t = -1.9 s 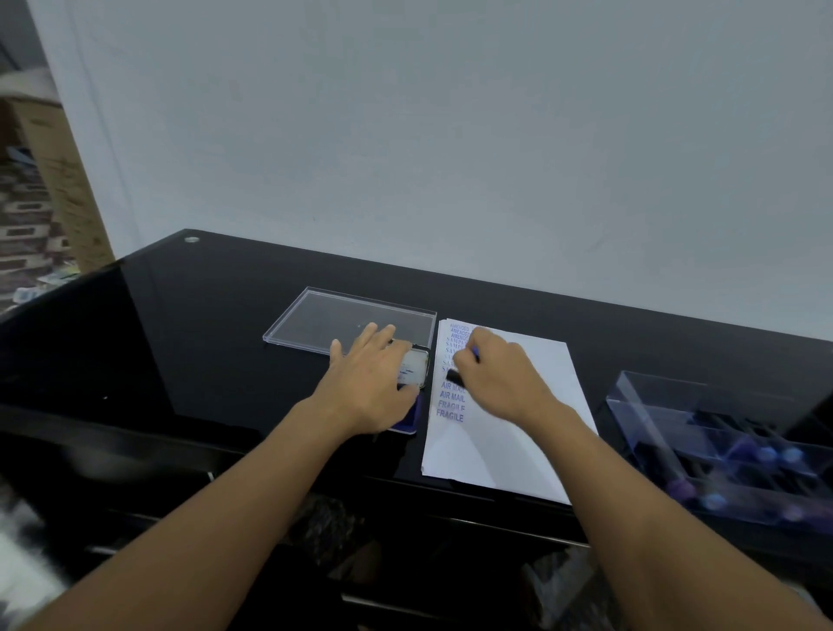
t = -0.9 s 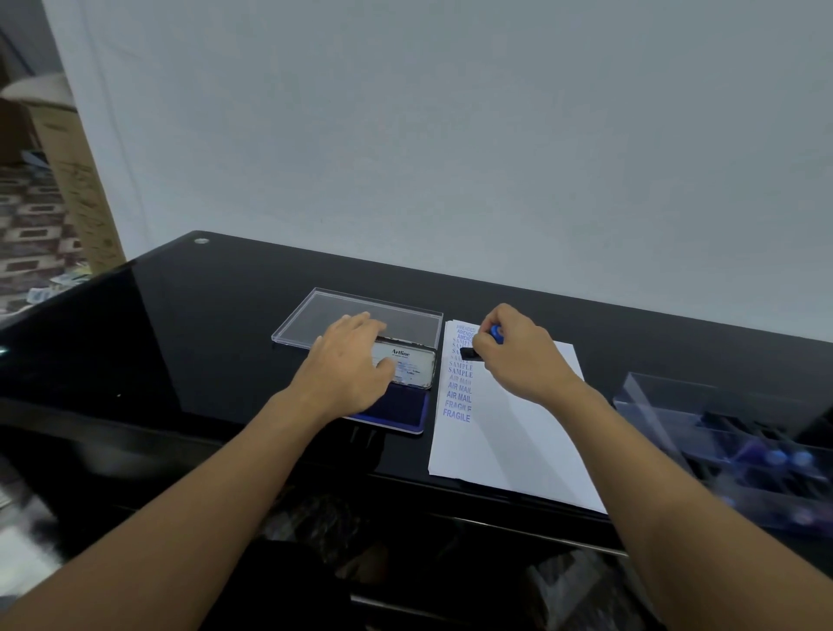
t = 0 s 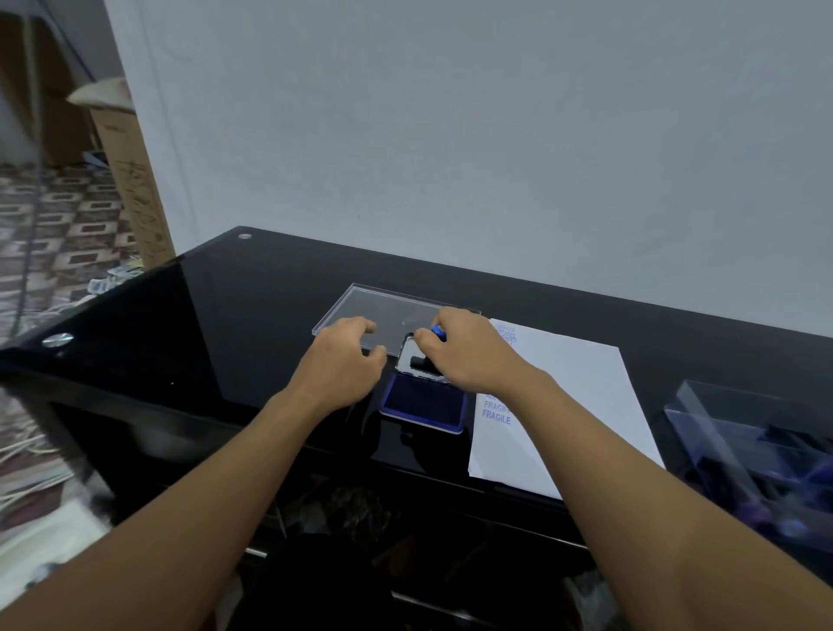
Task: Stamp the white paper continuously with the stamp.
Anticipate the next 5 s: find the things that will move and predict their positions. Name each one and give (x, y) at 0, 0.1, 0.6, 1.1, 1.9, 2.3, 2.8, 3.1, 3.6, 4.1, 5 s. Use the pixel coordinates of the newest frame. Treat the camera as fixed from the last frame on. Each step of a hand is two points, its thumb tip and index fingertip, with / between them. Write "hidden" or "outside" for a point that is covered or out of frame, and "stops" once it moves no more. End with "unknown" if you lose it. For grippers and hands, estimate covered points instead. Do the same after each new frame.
blue-handled rubber stamp: (429, 351) (422, 357) (407, 373) hidden hidden hidden hidden hidden hidden hidden hidden
left hand: (380, 345)/(373, 322) (377, 349)/(372, 328) (368, 368)/(365, 339) stops
right hand: (423, 328)/(443, 345) (414, 336)/(432, 350) (402, 351)/(416, 359) stops

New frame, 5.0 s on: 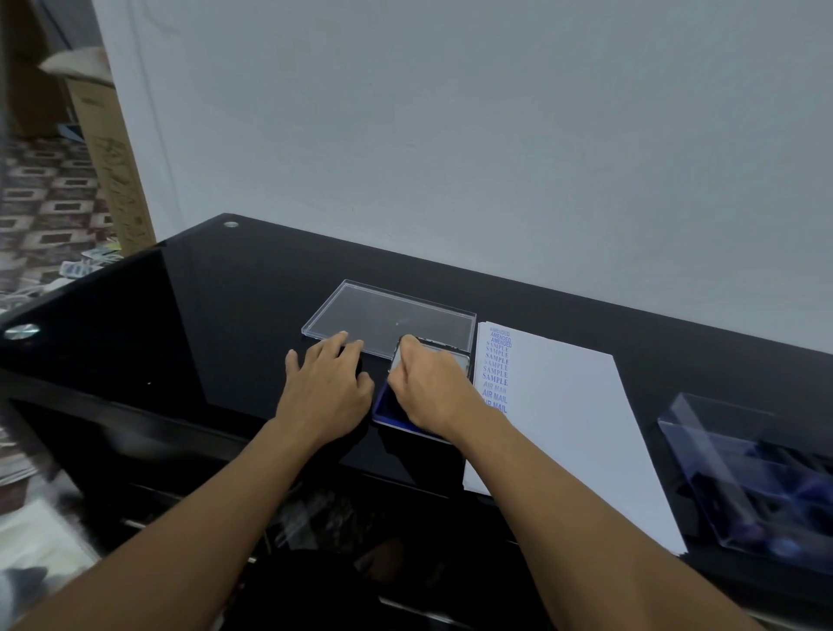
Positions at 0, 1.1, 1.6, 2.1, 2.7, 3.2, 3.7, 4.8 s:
blue-handled rubber stamp: hidden hidden (497, 370) (525, 396) (506, 419) (498, 420) (486, 432) (480, 435)
left hand: (364, 370)/(358, 338) (368, 357)/(371, 323) (424, 366)/(421, 325) (455, 448)/(476, 387) (476, 435)/(459, 368) (478, 436)/(459, 368) (470, 437)/(459, 371) (471, 435)/(455, 374)
right hand: (399, 362)/(409, 369) (397, 366)/(408, 370) (501, 347)/(507, 357) (530, 376)/(535, 386) (500, 399)/(512, 408) (490, 402)/(501, 408) (488, 412)/(502, 414) (488, 415)/(497, 411)

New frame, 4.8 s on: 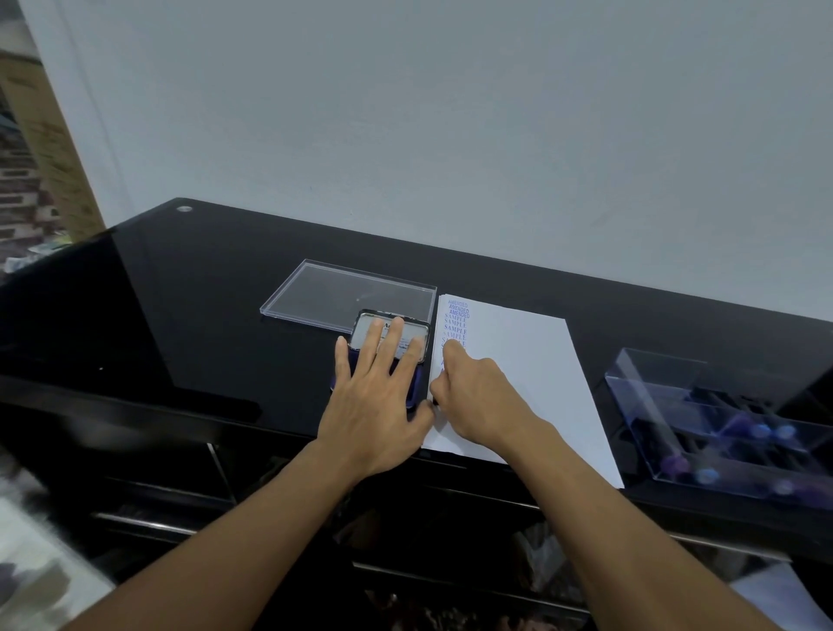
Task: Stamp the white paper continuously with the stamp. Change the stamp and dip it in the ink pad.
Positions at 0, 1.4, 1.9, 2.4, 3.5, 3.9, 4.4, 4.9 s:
blue-handled rubber stamp: (436, 397) hidden hidden hidden (484, 346) (499, 344) (509, 351) (695, 371)
left hand: (428, 398)/(412, 342) (427, 399)/(410, 343) (428, 399)/(411, 343) (428, 399)/(412, 344) (409, 375)/(407, 331) (398, 363)/(398, 315) (425, 339)/(420, 286) (600, 354)/(602, 301)
right hand: (444, 378)/(451, 374) (441, 375)/(447, 373) (440, 375)/(448, 372) (440, 372)/(448, 373) (491, 321)/(497, 333) (506, 326)/(510, 336) (522, 338)/(507, 349) (690, 363)/(694, 376)

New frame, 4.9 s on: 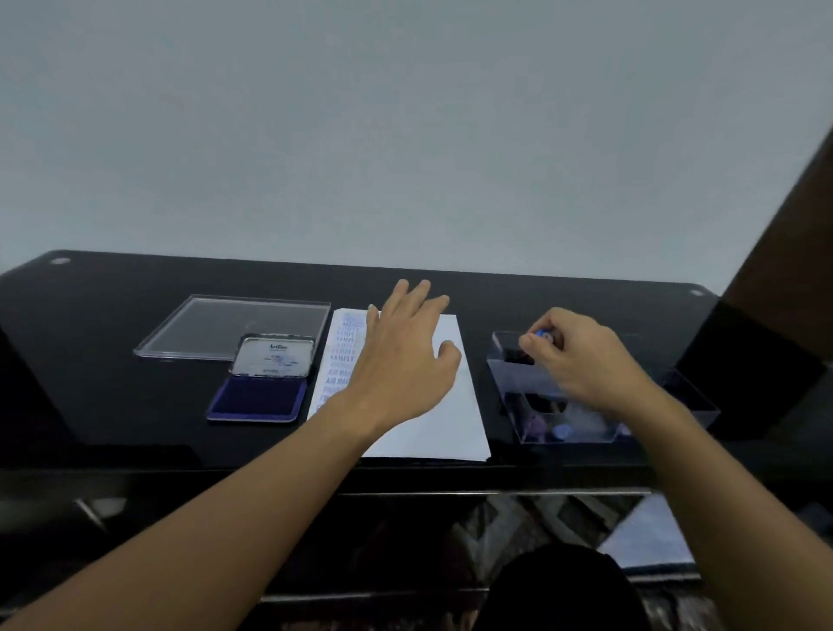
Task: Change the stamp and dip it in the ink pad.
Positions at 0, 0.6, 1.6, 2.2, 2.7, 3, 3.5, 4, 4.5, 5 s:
blue-handled rubber stamp: (538, 341) (582, 421) (582, 421) (582, 421) (582, 421) (582, 421) (582, 421) hidden hidden hidden
purple-handled rubber stamp: (593, 378) (593, 378) (593, 378) (598, 373) (605, 364) (615, 339) (532, 322) (377, 331) (256, 353) (232, 365)
left hand: (443, 339)/(445, 292) (533, 386)/(525, 357) (563, 364)/(556, 334) (581, 358)/(564, 342) (572, 335)/(561, 318) (544, 333)/(536, 309) (446, 337)/(442, 306) (297, 344)/(297, 324) (203, 374)/(201, 354) (199, 384)/(196, 352)
right hand: (523, 335)/(530, 345) (591, 381)/(604, 378) (628, 336)/(617, 344) (590, 366)/(579, 374) (591, 351)/(596, 345) (613, 321)/(614, 328) (528, 306)/(531, 315) (379, 314)/(384, 319) (250, 342)/(264, 349) (226, 356)/(242, 362)

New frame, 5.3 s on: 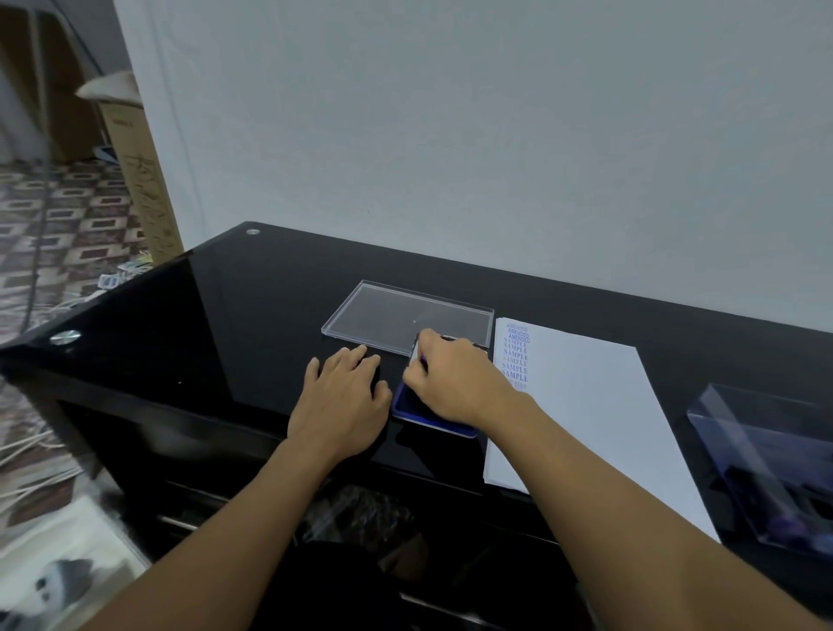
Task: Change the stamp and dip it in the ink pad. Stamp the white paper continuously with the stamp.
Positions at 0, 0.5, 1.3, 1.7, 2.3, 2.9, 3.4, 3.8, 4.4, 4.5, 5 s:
purple-handled rubber stamp: (416, 379) hidden hidden hidden hidden hidden (501, 341) (543, 388) (529, 425) (526, 427) (521, 431)
left hand: (381, 377)/(375, 350) (380, 377)/(375, 350) (381, 378)/(376, 351) (380, 377)/(375, 350) (380, 378)/(375, 351) (380, 378)/(375, 349) (430, 365)/(426, 334) (468, 402)/(469, 371) (480, 431)/(487, 373) (483, 436)/(492, 375) (484, 438)/(491, 372)
right hand: (413, 358)/(428, 363) (415, 364)/(429, 365) (414, 367)/(427, 365) (414, 365)/(427, 364) (413, 363)/(425, 365) (414, 365)/(426, 364) (497, 326)/(511, 335) (544, 356)/(547, 370) (511, 399)/(524, 413) (508, 402)/(523, 414) (500, 405)/(519, 420)

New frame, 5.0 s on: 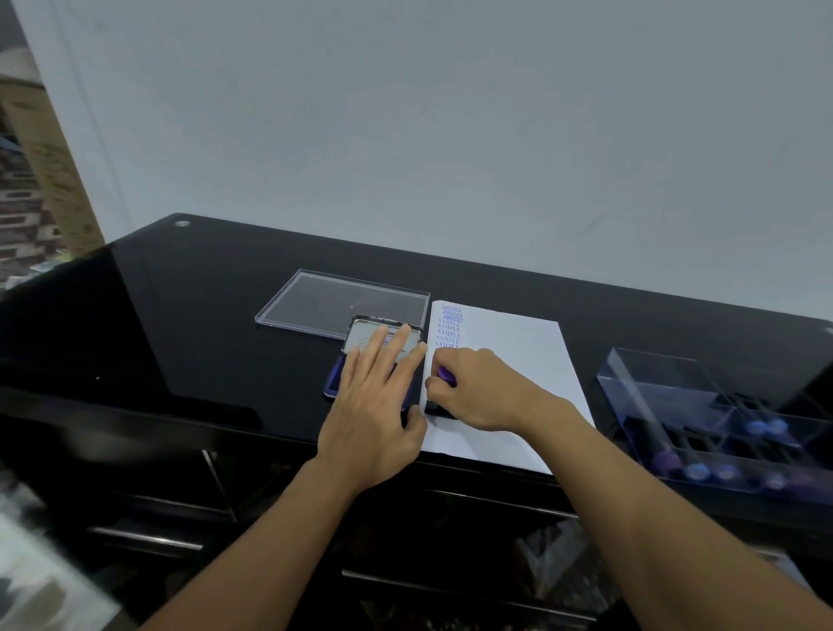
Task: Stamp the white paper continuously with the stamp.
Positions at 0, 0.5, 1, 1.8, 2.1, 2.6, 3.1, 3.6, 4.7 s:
purple-handled rubber stamp: (441, 397) (439, 397) (439, 395) (439, 393) (438, 393) (438, 393) (440, 392) (482, 331) (391, 341)
left hand: (413, 409)/(419, 347) (416, 407)/(418, 347) (416, 406)/(418, 348) (414, 407)/(414, 352) (415, 406)/(414, 352) (416, 406)/(413, 353) (416, 407)/(414, 353) (397, 398)/(409, 350) (319, 341)/(318, 315)
right hand: (426, 377)/(442, 388) (428, 386)/(444, 394) (426, 384)/(441, 393) (427, 384)/(447, 394) (428, 384)/(446, 392) (428, 383)/(448, 392) (426, 381)/(446, 391) (490, 305)/(494, 314) (380, 315)/(400, 332)

